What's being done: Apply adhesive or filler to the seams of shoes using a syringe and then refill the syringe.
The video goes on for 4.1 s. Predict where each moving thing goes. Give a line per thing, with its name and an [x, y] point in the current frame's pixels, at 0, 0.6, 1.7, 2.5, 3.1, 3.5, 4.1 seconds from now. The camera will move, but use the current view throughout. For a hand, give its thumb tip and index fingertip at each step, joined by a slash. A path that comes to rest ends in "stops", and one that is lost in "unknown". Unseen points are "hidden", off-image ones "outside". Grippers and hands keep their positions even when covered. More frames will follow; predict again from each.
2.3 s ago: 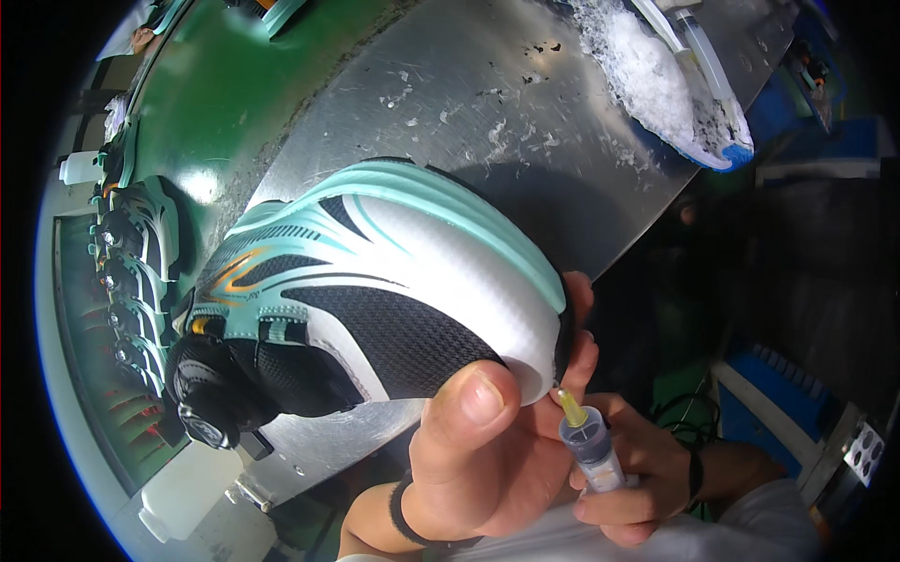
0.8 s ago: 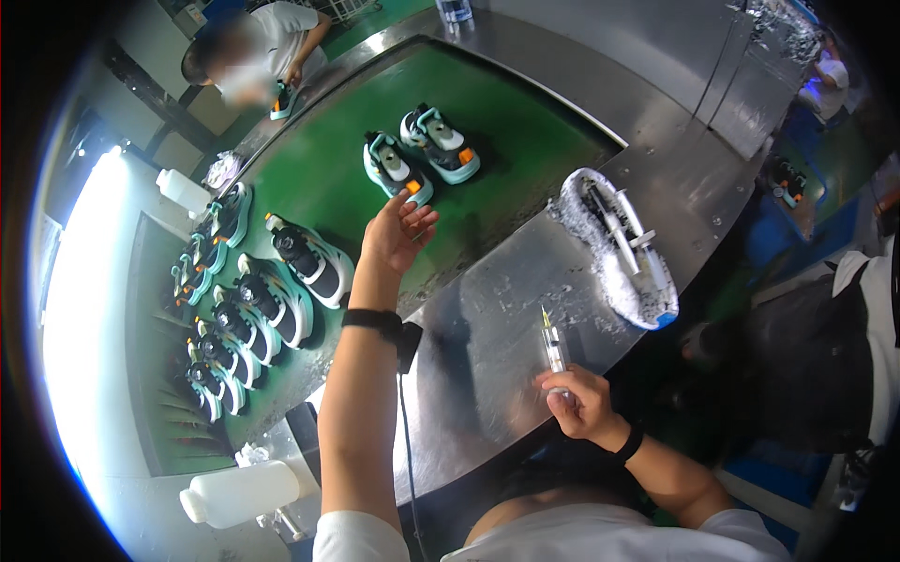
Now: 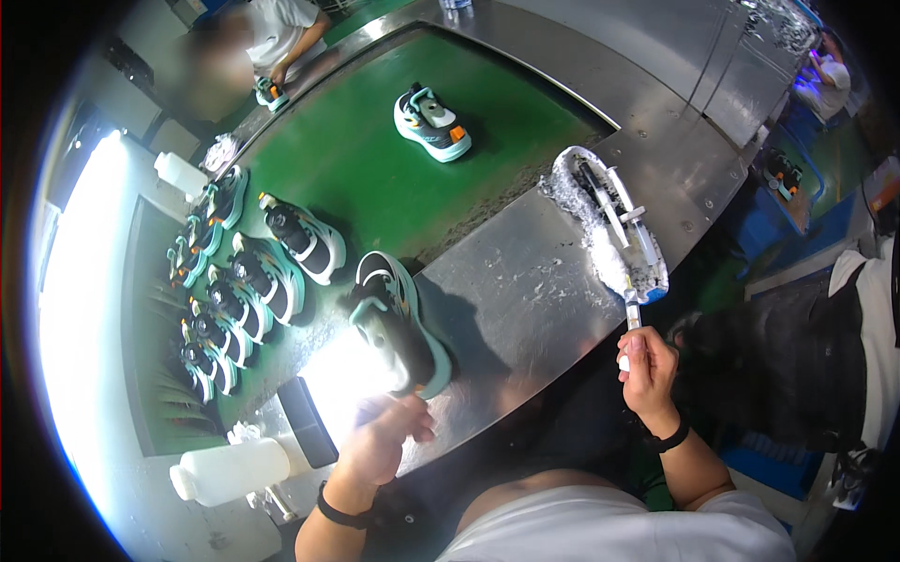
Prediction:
syringe with yellow needle: [631, 326] [596, 351] [518, 407] [490, 399] [514, 422] [538, 419] [510, 427]
teal, black and white sneaker: [399, 326] [432, 341] [412, 369] [399, 340] [410, 370] [406, 408] [403, 419]
left hand: [410, 402]/[425, 407] [400, 248]/[398, 253] [448, 422]/[440, 329] [337, 372]/[366, 288] [313, 292]/[335, 262] [304, 369]/[307, 343] [329, 421]/[350, 410]
right hand: [632, 337]/[622, 350] [640, 383]/[608, 391] [586, 423]/[556, 455] [542, 414]/[523, 435] [559, 430]/[550, 452] [577, 413]/[575, 442] [539, 455]/[537, 456]

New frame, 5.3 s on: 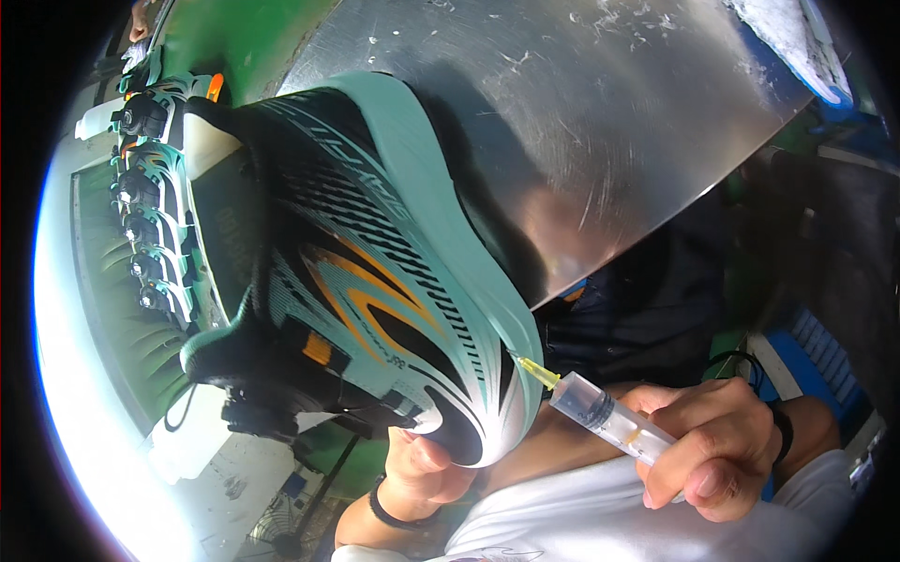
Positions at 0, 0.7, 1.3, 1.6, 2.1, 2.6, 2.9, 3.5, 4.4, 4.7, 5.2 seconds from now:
syringe with yellow needle: [607, 419] [692, 464] [728, 423] [692, 380] [690, 365] [823, 165] [732, 400] [676, 426] [690, 79] [635, 61] [674, 66]
teal, black and white sneaker: [366, 267] [451, 272] [522, 183] [488, 96] [432, 71] [394, 252] [388, 259] [389, 238] [200, 72] stops
left hand: [424, 458]/[446, 366] [535, 441]/[575, 291] [675, 327]/[642, 153] [644, 229]/[647, 94] [496, 142]/[637, 32] [512, 449]/[552, 337] [500, 466]/[553, 370] [532, 454]/[562, 350] [382, 187]/[384, 202] [382, 186]/[383, 200] [375, 47]/[380, 57]
right hand: [710, 488]/[652, 500] [752, 527]/[701, 542] [742, 508]/[727, 510] [692, 496]/[661, 467] [680, 494]/[655, 447] [868, 208]/[810, 197] [818, 518]/[734, 508] outside/[698, 541] [618, 170]/[652, 93] [567, 158]/[598, 101] [597, 121]/[635, 66]

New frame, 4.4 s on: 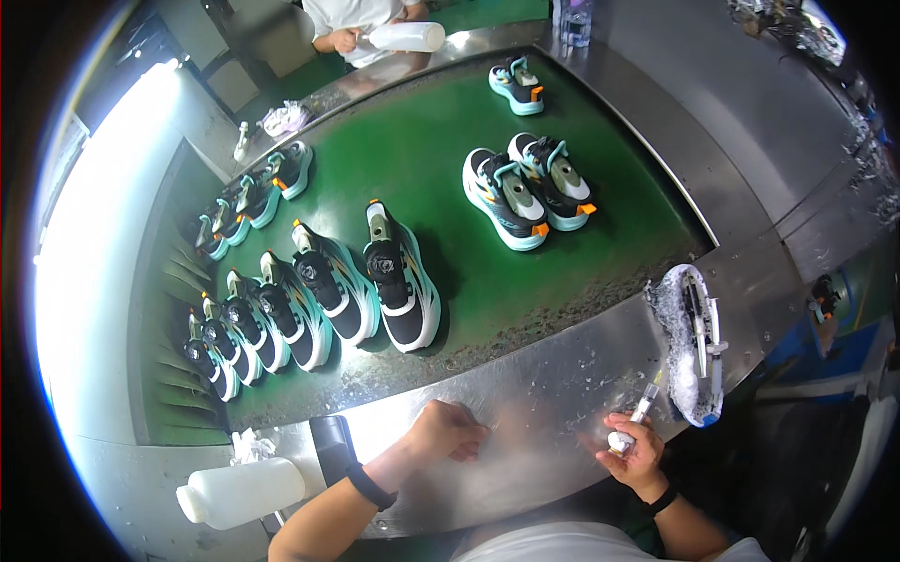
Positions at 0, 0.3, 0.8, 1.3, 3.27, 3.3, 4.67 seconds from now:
syringe with yellow needle: [636, 419] [617, 405] [632, 408] [636, 410] [596, 525] [596, 524] [565, 496]
teal, black and white sneaker: [503, 200] [503, 200] [503, 200] [503, 200] [527, 507] [528, 507] [494, 454]
left hand: [481, 432]/[476, 437] [465, 422]/[458, 427] [497, 346]/[493, 348] [541, 226]/[528, 239] [533, 528]/[549, 475] [535, 528]/[551, 475] [436, 453]/[474, 384]
right hand: [593, 453]/[618, 424] [572, 442]/[594, 422] [591, 432]/[616, 408] [595, 439]/[620, 412] outside outside [586, 536]/[591, 533]

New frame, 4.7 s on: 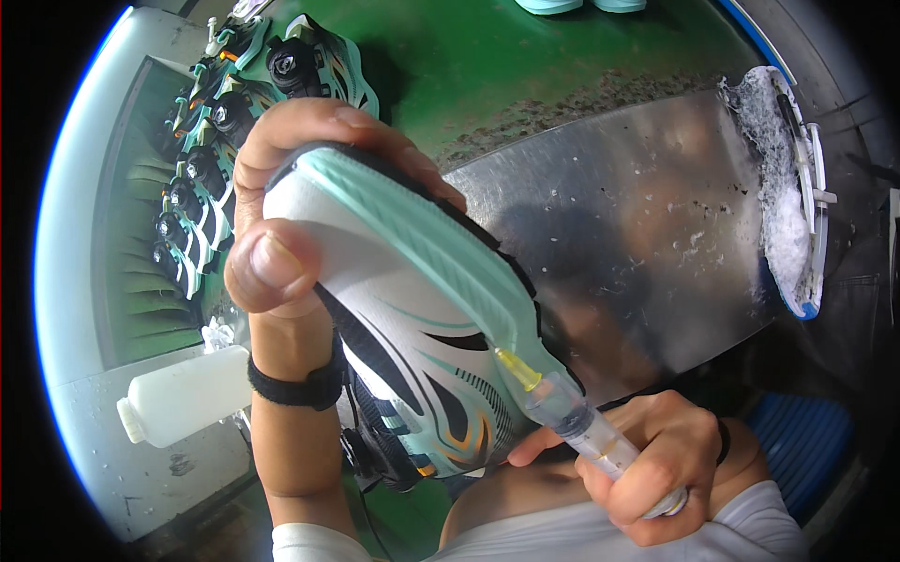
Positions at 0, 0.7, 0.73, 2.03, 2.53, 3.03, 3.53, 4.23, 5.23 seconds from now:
syringe with yellow needle: [586, 430] [614, 449] [613, 446] [598, 429] [608, 480] [785, 351] [625, 443] [630, 481] [684, 531]
teal, black and white sneaker: [415, 316] [418, 337] [417, 337] [431, 409] [429, 401] [440, 391] [460, 397] [467, 398] [588, 434]
left hand: [220, 286]/[337, 115] [271, 171]/[308, 138] [279, 175]/[304, 143] [391, 370]/[405, 325] [443, 466]/[458, 417] [469, 513]/[490, 461] [497, 525]/[515, 464] [501, 535]/[520, 477] [612, 512]/[632, 429]
right hand: [612, 522]/[623, 523] [637, 502]/[649, 500] [639, 500]/[652, 497] [642, 485]/[648, 477] [643, 531]/[641, 524] [761, 396]/[777, 373] [639, 524]/[654, 513] [659, 545]/[664, 542] outside

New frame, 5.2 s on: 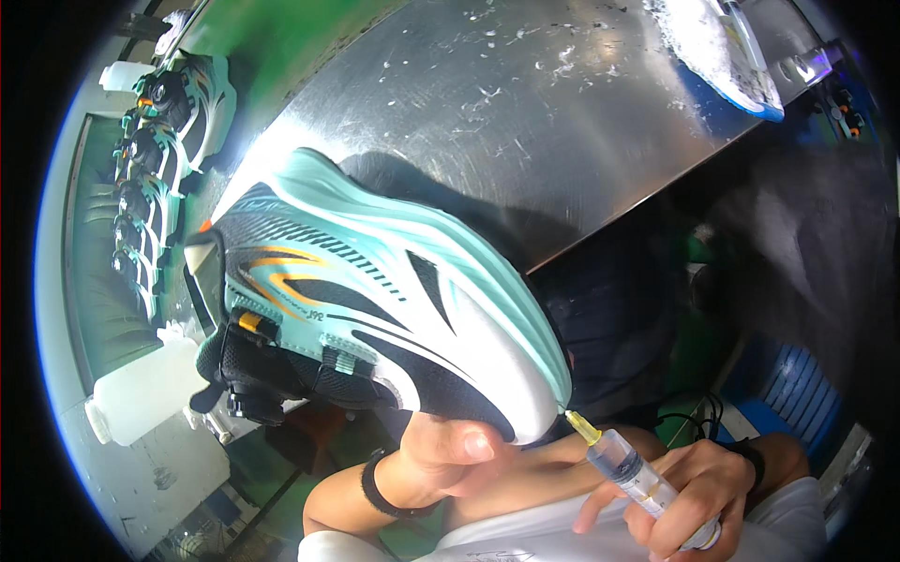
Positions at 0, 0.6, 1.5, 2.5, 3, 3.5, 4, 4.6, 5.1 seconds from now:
syringe with yellow needle: [637, 478] [642, 440] [622, 420] [731, 222] [655, 109] [599, 53] [670, 69] [721, 124] [666, 176]
teal, black and white sneaker: [380, 309] [405, 245] [377, 181] [356, 227] [281, 152] [226, 53] stops
teal, black and white sneaker: hidden outside outside outside outside outside outside [359, 124] [275, 168]
left hand: [475, 441]/[514, 325] [546, 337]/[554, 211] [510, 267]/[550, 171] [415, 373]/[526, 251] [337, 220]/[391, 176] [236, 43]/[227, 62] outside [240, 81]/[266, 105] [191, 40]/outside
right hand: outside/[671, 560] [619, 549]/[627, 532] [594, 532]/[600, 508] [556, 438]/[678, 327] [571, 192]/[605, 152] [550, 109]/[579, 79] [624, 102]/[648, 88] [664, 174]/[695, 152] [679, 466]/[746, 459]

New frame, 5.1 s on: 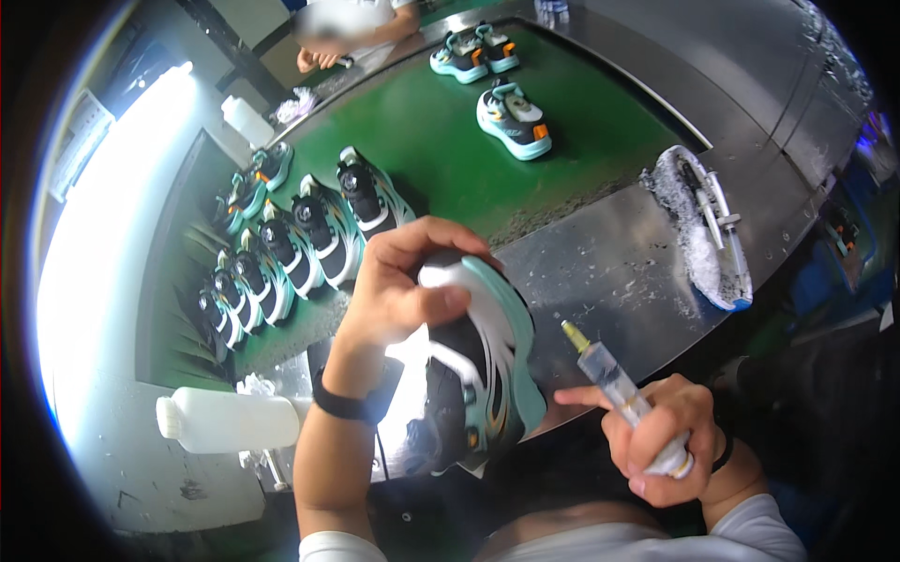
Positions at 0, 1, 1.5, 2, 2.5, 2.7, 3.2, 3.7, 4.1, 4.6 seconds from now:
syringe with yellow needle: [623, 396] [581, 426] [539, 421] [540, 426] [577, 450] [582, 440] [567, 439] [565, 458] [569, 457] [584, 440]
teal, black and white sneaker: [478, 362] [473, 388] [430, 353] [440, 350] [446, 375] [447, 383] [448, 410] [419, 449] [412, 463] [423, 436]
left hand: [468, 301]/[480, 247] [479, 393]/[478, 313] [369, 336]/[404, 259] [343, 312]/[386, 256] unknown
right hand: [627, 478]/[646, 470] [596, 493]/[613, 487] [571, 474]/[576, 465] [564, 472]/[568, 464] [607, 483]/[612, 476] [613, 470]/[621, 463] [604, 472]/[604, 464] [607, 488]/[602, 480] [607, 485]/[606, 479] [618, 473]/[622, 466]

